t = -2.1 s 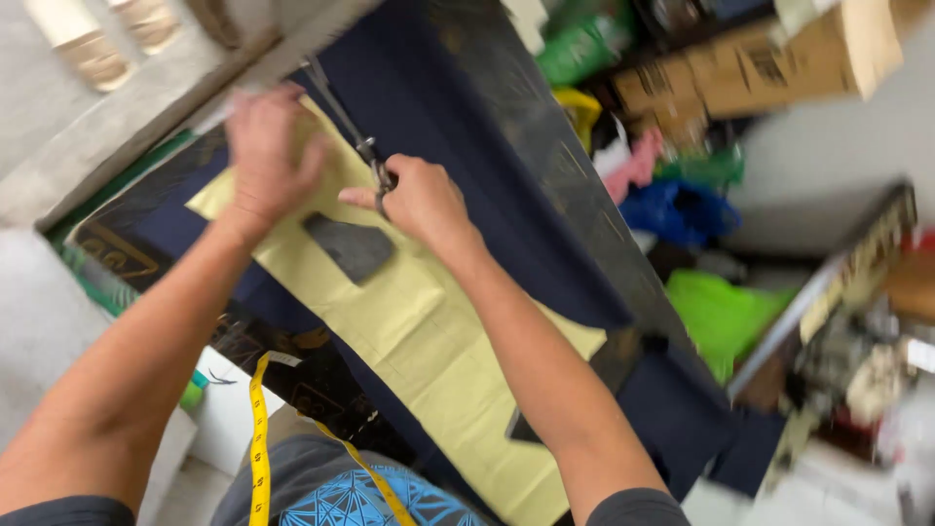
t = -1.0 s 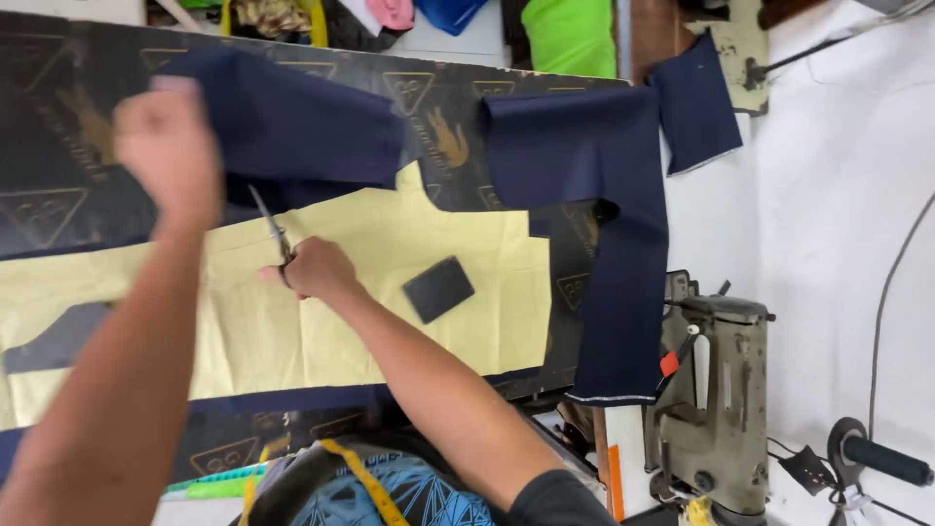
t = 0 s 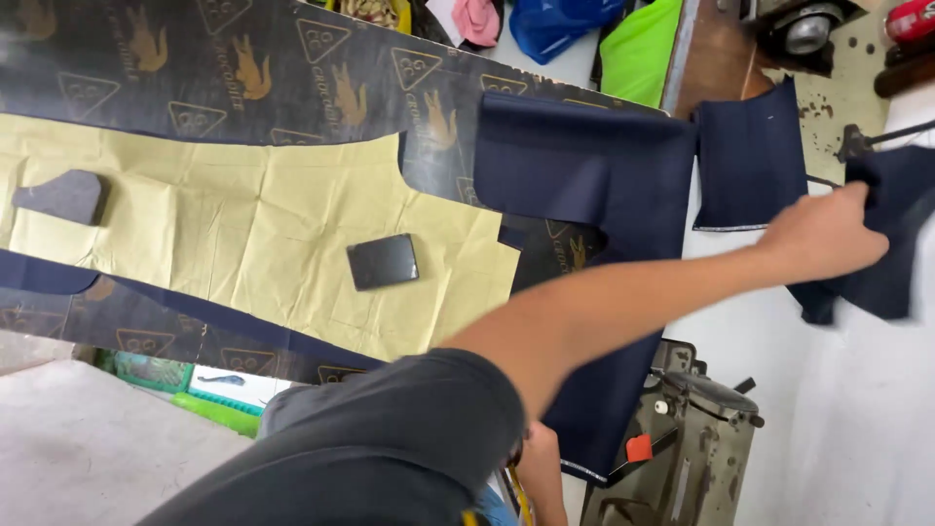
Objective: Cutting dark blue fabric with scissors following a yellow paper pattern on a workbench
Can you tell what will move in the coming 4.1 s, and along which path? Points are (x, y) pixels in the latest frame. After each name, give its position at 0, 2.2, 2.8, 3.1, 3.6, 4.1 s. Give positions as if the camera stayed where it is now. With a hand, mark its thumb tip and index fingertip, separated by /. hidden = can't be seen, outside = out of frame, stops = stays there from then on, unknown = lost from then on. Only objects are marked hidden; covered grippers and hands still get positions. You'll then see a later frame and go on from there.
metal tailor's scissors: hidden (505, 348) (467, 430) (464, 429) (451, 431) (462, 362)
wide dark blue fabric offcut: (884, 248) (747, 308) stops
left hand: (868, 240)/(860, 223) (198, 252)/(177, 202) (483, 300)/(494, 266) (485, 305)/(496, 267) (488, 304)/(501, 268) (466, 269)/(476, 237)
right hand: (502, 436)/(501, 447) (474, 356)/(492, 366) (451, 462)/(470, 479) (439, 458)/(457, 484) (425, 459)/(440, 476) (440, 387)/(455, 389)

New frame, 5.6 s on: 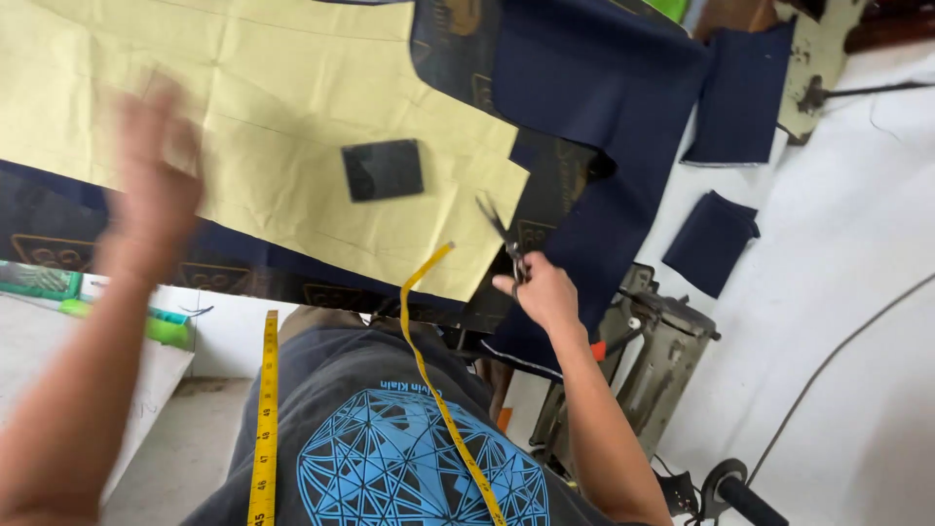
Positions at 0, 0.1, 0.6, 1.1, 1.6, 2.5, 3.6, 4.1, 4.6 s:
metal tailor's scissors: (510, 245) (520, 275) (536, 317) (519, 354) (549, 296) (573, 262) (561, 259) (558, 258) (569, 276)
left hand: (200, 142)/(206, 117) (348, 212)/(358, 198) (470, 269)/(481, 247) (475, 285)/(485, 246) (495, 273)/(488, 242) (496, 252)/(493, 250) (491, 246)/(490, 251) (490, 247)/(488, 252) (494, 253)/(494, 241)
right hand: (495, 276)/(522, 272) (509, 311)/(530, 299) (528, 345)/(537, 336) (531, 383)/(527, 374) (541, 328)/(548, 322) (575, 295)/(589, 290) (572, 291)/(580, 281) (569, 292)/(583, 280) (585, 317)/(586, 302)

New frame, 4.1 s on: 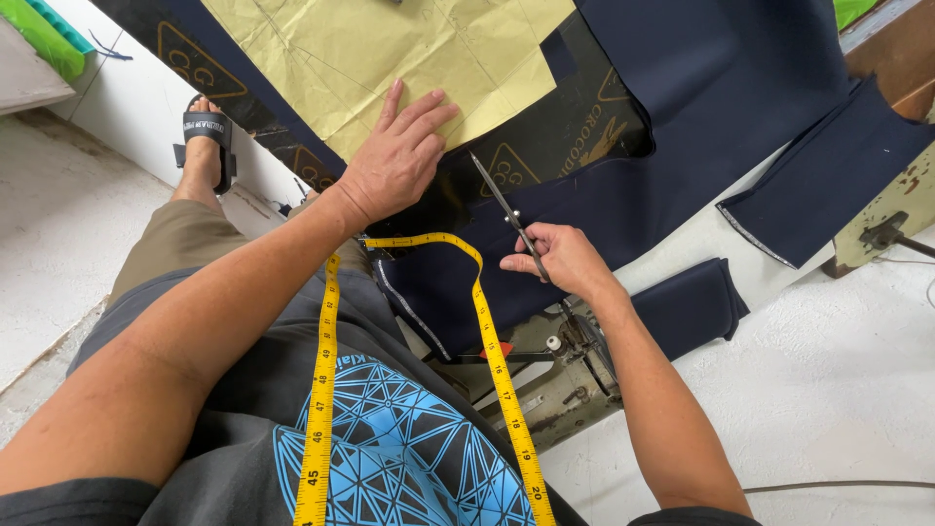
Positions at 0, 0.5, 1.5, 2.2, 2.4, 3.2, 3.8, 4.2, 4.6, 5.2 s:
metal tailor's scissors: (513, 216) (511, 246) (409, 251) (407, 241) (406, 237) (382, 218) (358, 199) (356, 192) (326, 171) (305, 147)
long narrow dark blue fabric strip: (256, 82) (256, 82) (256, 82) (277, 122) (274, 124) (254, 104) (243, 99) (244, 84) (213, 74) (196, 54)
left hand: (439, 146)/(433, 152) (440, 159)/(449, 144) (395, 144)/(429, 134) (365, 203)/(367, 216) (365, 207)/(366, 219) (365, 212)/(362, 223) (361, 215)/(363, 228) (363, 212)/(364, 226) (359, 216)/(359, 231) (355, 219)/(362, 231)
right hand: (499, 264)/(524, 261) (499, 303)/(512, 289) (398, 297)/(421, 292) (399, 295)/(417, 276) (396, 293)/(415, 270) (369, 274)/(395, 256) (346, 256)/(376, 244) (346, 246)/(377, 243) (308, 223)/(343, 217) (286, 200)/(323, 197)

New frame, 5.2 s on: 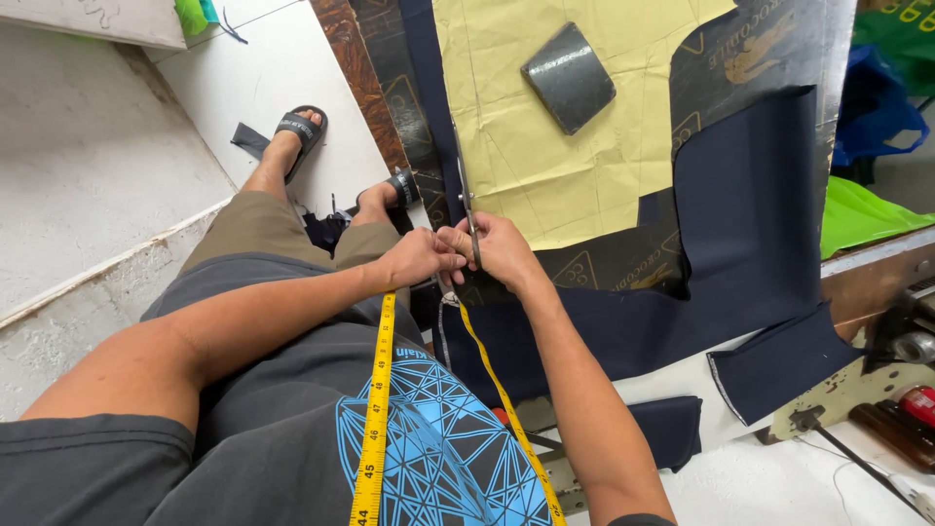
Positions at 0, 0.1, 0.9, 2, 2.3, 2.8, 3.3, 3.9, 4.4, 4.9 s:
metal tailor's scissors: (466, 199) (465, 196) (457, 169) (449, 107) (444, 108) (440, 68) (437, 42) (433, 7) outside outside
long narrow dark blue fabric strip: (437, 111) (436, 105) (428, 83) (417, 15) (414, 5) (413, 4) outside outside outside outside
left hand: (465, 264)/(467, 275) (463, 262)/(463, 273) (465, 265)/(459, 275) (422, 70)/(419, 82) (419, 69)/(417, 82) (416, 67)/(415, 79) (412, 63)/(410, 76) outside outside outside
right hand: (438, 232)/(453, 238) (440, 226)/(455, 236) (428, 198)/(450, 212) (419, 144)/(436, 153) (412, 139)/(432, 154) (408, 104)/(432, 124) (407, 69)/(429, 91) (402, 42)/(417, 60) (398, 16)/(420, 41) outside/(418, 22)

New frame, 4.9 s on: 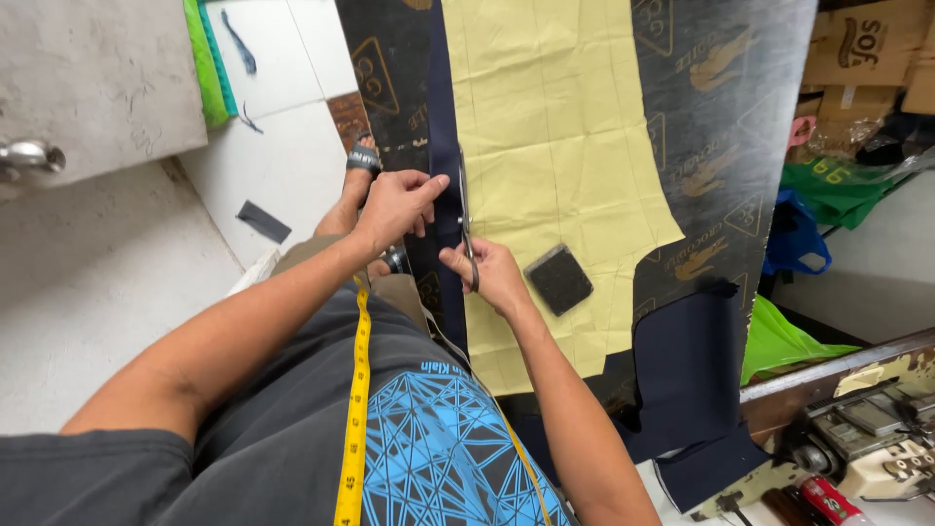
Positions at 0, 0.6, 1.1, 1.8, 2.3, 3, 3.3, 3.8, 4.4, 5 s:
metal tailor's scissors: (465, 221) (463, 190) (464, 169) (462, 140) (459, 107) (459, 78) (455, 55) (454, 48) outside outside
long narrow dark blue fabric strip: (446, 190) (445, 170) (444, 160) (444, 128) (445, 106) (440, 82) (438, 73) (435, 57) outside outside
left hand: (440, 183)/(439, 199) (435, 177)/(437, 192) (438, 180)/(437, 199) (431, 105)/(435, 115) (432, 101)/(434, 115) (427, 69)/(432, 80) (424, 68)/(431, 80) (416, 34)/(419, 55) outside outside
right hand: (441, 250)/(455, 260) (439, 225)/(456, 235) (439, 194)/(453, 208) (434, 167)/(452, 181) (429, 140)/(445, 153) (428, 112)/(448, 128) (423, 95)/(443, 110) (423, 91)/(448, 107) (417, 37)/(434, 62) (409, 6)/(430, 30)

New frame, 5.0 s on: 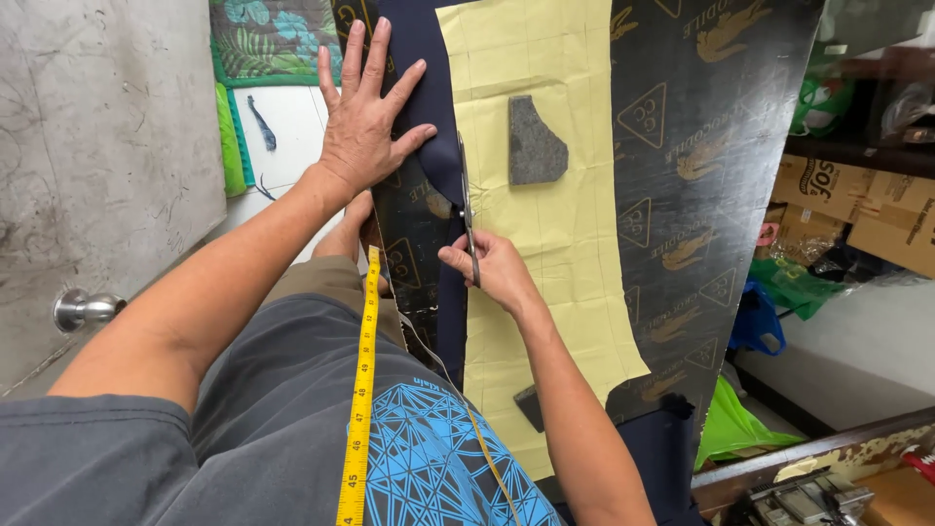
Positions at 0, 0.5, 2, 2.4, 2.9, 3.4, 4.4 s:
metal tailor's scissors: (467, 213) (464, 192) (457, 144) (454, 134) (460, 99) (454, 75) (405, 257)
long narrow dark blue fabric strip: (453, 226) (449, 213) (438, 174) (438, 171) (446, 188) (446, 186) (419, 185)
left hand: (438, 123)/(425, 59) (404, 83)/(385, 67) (414, 80)/(383, 83) (412, 79)/(381, 82) (411, 79)/(382, 82) (412, 80)/(383, 83) (347, 88)/(350, 81)
right hand: (439, 248)/(454, 258) (434, 231)/(452, 241) (422, 181)/(444, 190) (421, 179)/(446, 192) (430, 144)/(455, 152) (424, 133)/(456, 144) (375, 269)/(366, 283)

